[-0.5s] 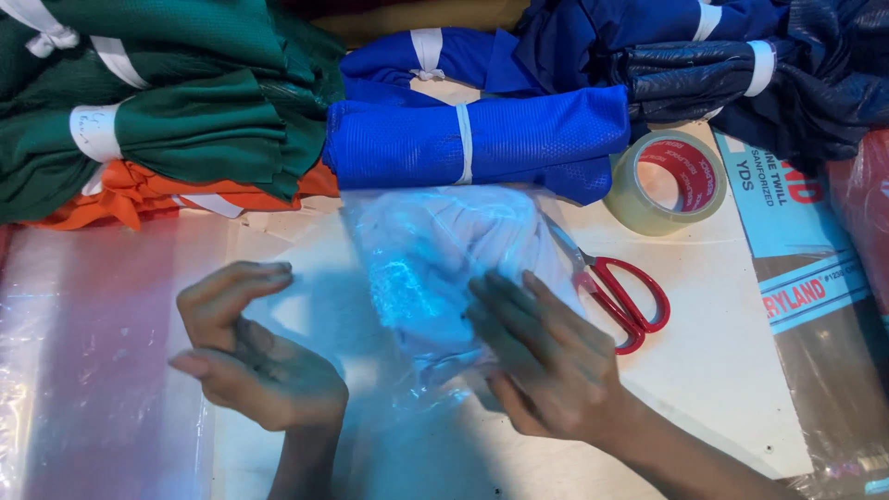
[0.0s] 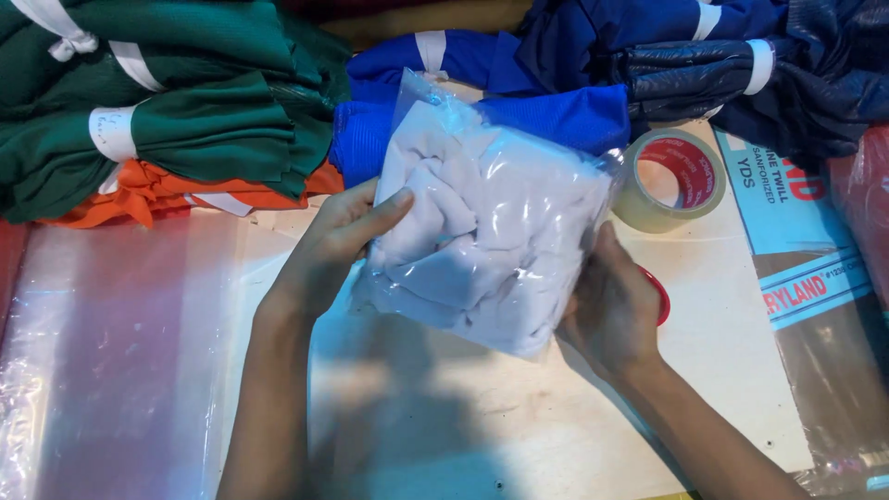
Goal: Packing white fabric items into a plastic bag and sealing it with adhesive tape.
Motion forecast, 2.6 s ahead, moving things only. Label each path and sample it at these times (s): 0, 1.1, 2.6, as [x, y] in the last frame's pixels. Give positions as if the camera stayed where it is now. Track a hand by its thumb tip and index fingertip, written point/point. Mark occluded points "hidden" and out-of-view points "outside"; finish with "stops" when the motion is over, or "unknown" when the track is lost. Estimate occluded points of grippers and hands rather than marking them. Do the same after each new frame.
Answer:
clear plastic bag of white fabric: [483, 222] [455, 268] [486, 273]
left hand: [410, 188]/[435, 192] [313, 183]/[396, 167] [421, 190]/[427, 223]
right hand: [592, 249]/[553, 236] [482, 342]/[481, 322] [558, 167]/[556, 194]

